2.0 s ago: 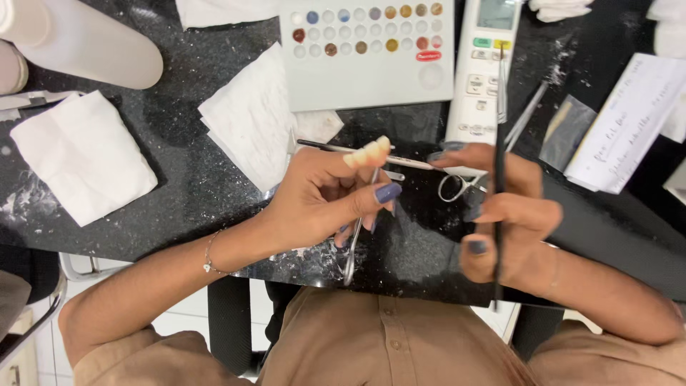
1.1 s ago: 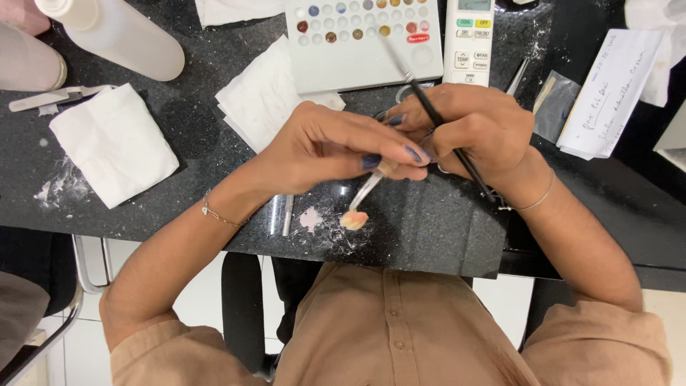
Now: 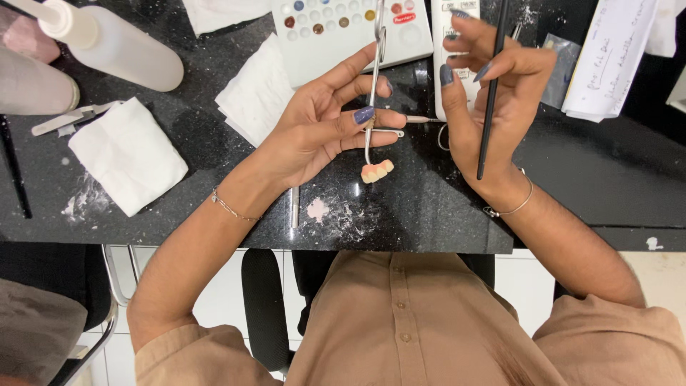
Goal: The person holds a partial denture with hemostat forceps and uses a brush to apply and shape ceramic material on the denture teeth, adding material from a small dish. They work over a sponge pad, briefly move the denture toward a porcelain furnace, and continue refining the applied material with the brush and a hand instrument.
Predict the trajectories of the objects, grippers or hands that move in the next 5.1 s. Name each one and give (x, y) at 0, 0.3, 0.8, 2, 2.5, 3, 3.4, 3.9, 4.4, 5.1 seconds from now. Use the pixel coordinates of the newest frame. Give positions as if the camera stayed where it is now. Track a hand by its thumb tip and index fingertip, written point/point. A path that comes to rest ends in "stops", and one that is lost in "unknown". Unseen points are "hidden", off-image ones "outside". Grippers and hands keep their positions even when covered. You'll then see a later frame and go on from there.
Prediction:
hemostat forceps clamping a partial denture: (372, 107) (373, 102) (414, 121) (389, 169) (371, 173) (255, 135) (276, 151) (298, 193) (286, 191) (280, 186)
black-handled fine brush: (494, 80) (486, 81) (557, 82) (492, 225) (488, 179) (396, 127) (359, 114) (315, 133) stops
tooth shade guide tab: (388, 132) (388, 132) (388, 132) (388, 132) (388, 132) (388, 132) (388, 132) (385, 134) (357, 155) (354, 134)
left hand: (367, 115)/(380, 41) (367, 114)/(376, 39) (409, 141)/(422, 68) (383, 171)/(398, 171) (363, 179)/(372, 192) (241, 130)/(266, 146) (267, 146)/(285, 170) (291, 190)/(297, 209) (280, 194)/(291, 207) (282, 175)/(300, 199)
right hand: (446, 71)/(487, 63) (438, 73)/(476, 70) (483, 92)/(538, 92) (444, 235)/(487, 229) (435, 197)/(467, 208) (407, 124)/(388, 112) (381, 140)/(366, 121) (319, 177)/(314, 157) (362, 155)/(361, 147) (358, 148)/(356, 144)

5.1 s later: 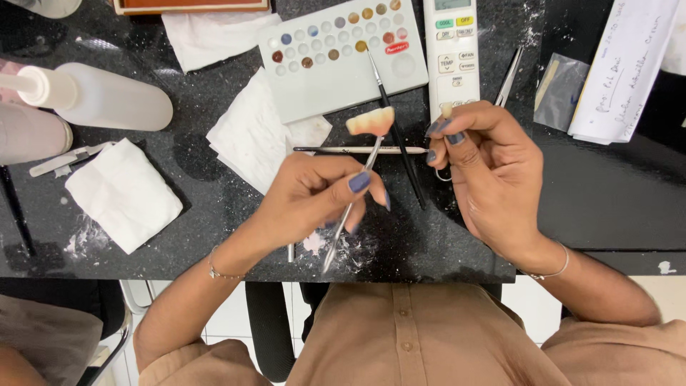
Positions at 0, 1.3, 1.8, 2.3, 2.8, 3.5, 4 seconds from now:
hemostat forceps clamping a partial denture: (358, 188) (421, 185) (396, 165) (312, 138) (313, 148) (369, 95) (360, 101)
tooth shade guide tab: (447, 120) (464, 144) (444, 140) (432, 102) (437, 96) (451, 119) (457, 111)
left hand: (364, 175)/(379, 202) (404, 221)/(421, 168) (352, 181)/(378, 163) (290, 135)/(278, 126) (288, 129)/(285, 100) (357, 75)/(331, 3) (352, 88)/(342, 11)
right hand: (452, 137)/(450, 133) (484, 155)/(473, 144) (443, 165)/(436, 146) (432, 125)/(428, 110) (443, 131)/(449, 90) (461, 131)/(454, 116) (484, 102)/(466, 71)

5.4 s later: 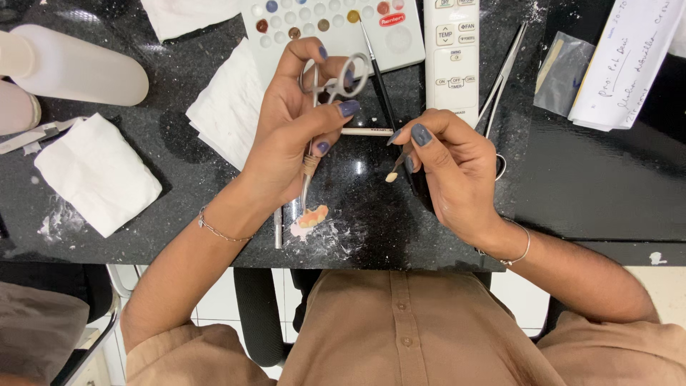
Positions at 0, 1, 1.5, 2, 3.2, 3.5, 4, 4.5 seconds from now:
hemostat forceps clamping a partial denture: (313, 145) (328, 174) (312, 181) (303, 176) (328, 180) stops
tooth shade guide tab: (401, 160) (384, 188) (382, 203) (362, 196) (349, 216) (350, 212) (347, 213) (345, 214)
left hand: (342, 115)/(323, 58) (358, 136)/(343, 102) (355, 134)/(334, 115) (342, 123)/(348, 84) (356, 119)/(360, 119) stops
right hand: (423, 138)/(403, 140) (405, 158)/(391, 167) (383, 173)/(377, 187) (370, 171)/(364, 178) (354, 198)/(348, 185) (352, 197)/(346, 184) stops

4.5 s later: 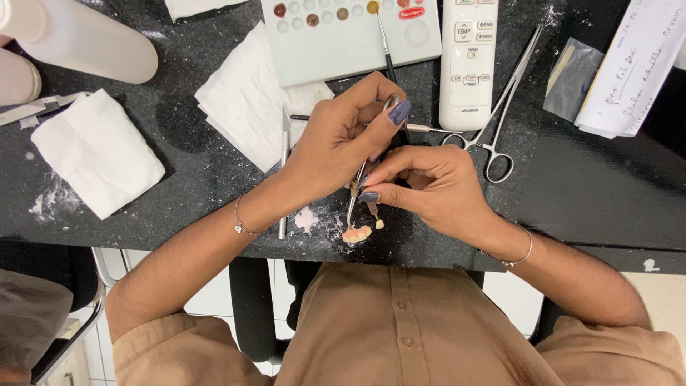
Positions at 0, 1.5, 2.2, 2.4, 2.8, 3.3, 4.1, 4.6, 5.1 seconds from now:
hemostat forceps clamping a partial denture: (361, 172) (291, 84) (304, 86) (306, 87) (302, 84) (323, 124) (322, 154) stops
tooth shade guide tab: (373, 209) (435, 103) (392, 149) (391, 152) (404, 126) (397, 124) (409, 117) (408, 113) (410, 120)
left hand: (399, 114)/(403, 113) (247, 52)/(227, 54) (274, 33)/(256, 32) (278, 35)/(261, 35) (278, 17)/(278, 11) (363, 62)/(382, 57) (388, 118)/(385, 148) (385, 115)/(380, 145) (385, 128)/(385, 140)
right hand: (377, 193)/(372, 182) (442, 123)/(433, 105) (392, 170)/(382, 163) (392, 171)/(382, 165) (406, 151)/(393, 133) (433, 123)/(426, 122) (437, 110)/(439, 108) (436, 111)/(439, 109) (435, 118)/(434, 110)

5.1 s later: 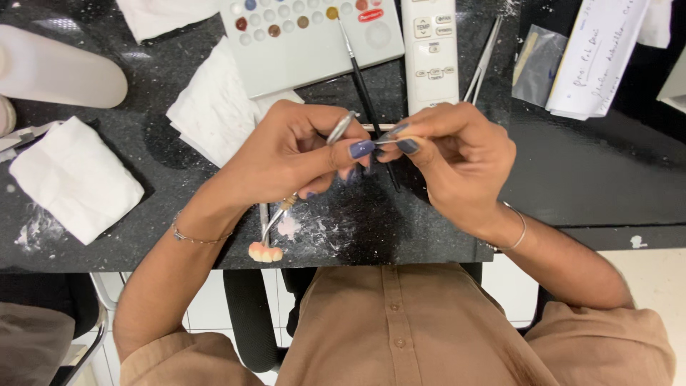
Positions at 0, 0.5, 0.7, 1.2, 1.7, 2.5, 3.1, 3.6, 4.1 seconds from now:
hemostat forceps clamping a partial denture: (303, 180) (309, 167) (308, 154) (323, 127) (335, 138) (340, 146) (340, 152) (336, 154) (342, 152)
tooth shade guide tab: (386, 142) (403, 141) (388, 170) (370, 175) (352, 190) (352, 197) (342, 192) (336, 194) (336, 194)
left hand: (361, 152)/(364, 161) (353, 113)/(369, 129) (313, 80)/(354, 83) (318, 56)/(363, 62) (340, 89)/(371, 88) (347, 94)/(376, 96) (356, 95)/(381, 99) (352, 95)/(380, 110) (356, 93)/(383, 106)
right hand: (409, 138)/(407, 130) (435, 131)/(423, 126) (413, 145)/(408, 145) (373, 159)/(365, 148) (368, 189)/(344, 175) (366, 194)/(344, 184) (367, 190)/(339, 174) (368, 189)/(332, 176) (371, 187)/(329, 177)

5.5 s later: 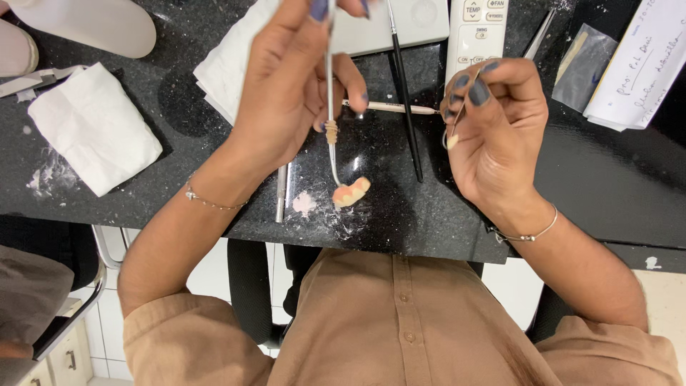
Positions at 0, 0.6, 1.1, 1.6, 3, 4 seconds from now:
hemostat forceps clamping a partial denture: (330, 107) (449, 84) (454, 117) (426, 117) (401, 123) (376, 240)
tooth shade guide tab: (458, 120) (452, 133) (466, 156) (451, 151) (495, 80) (439, 233)
left hand: (312, 26)/(347, 27) (369, 107)/(382, 87) (393, 158)/(415, 136) (416, 139)/(443, 82) (411, 117)/(430, 119) (401, 231)/(400, 228)
right hand: (471, 98)/(475, 89) (464, 107)/(448, 83) (458, 119)/(446, 106) (449, 117)/(447, 99) (471, 123)/(467, 113) (460, 272)/(441, 247)

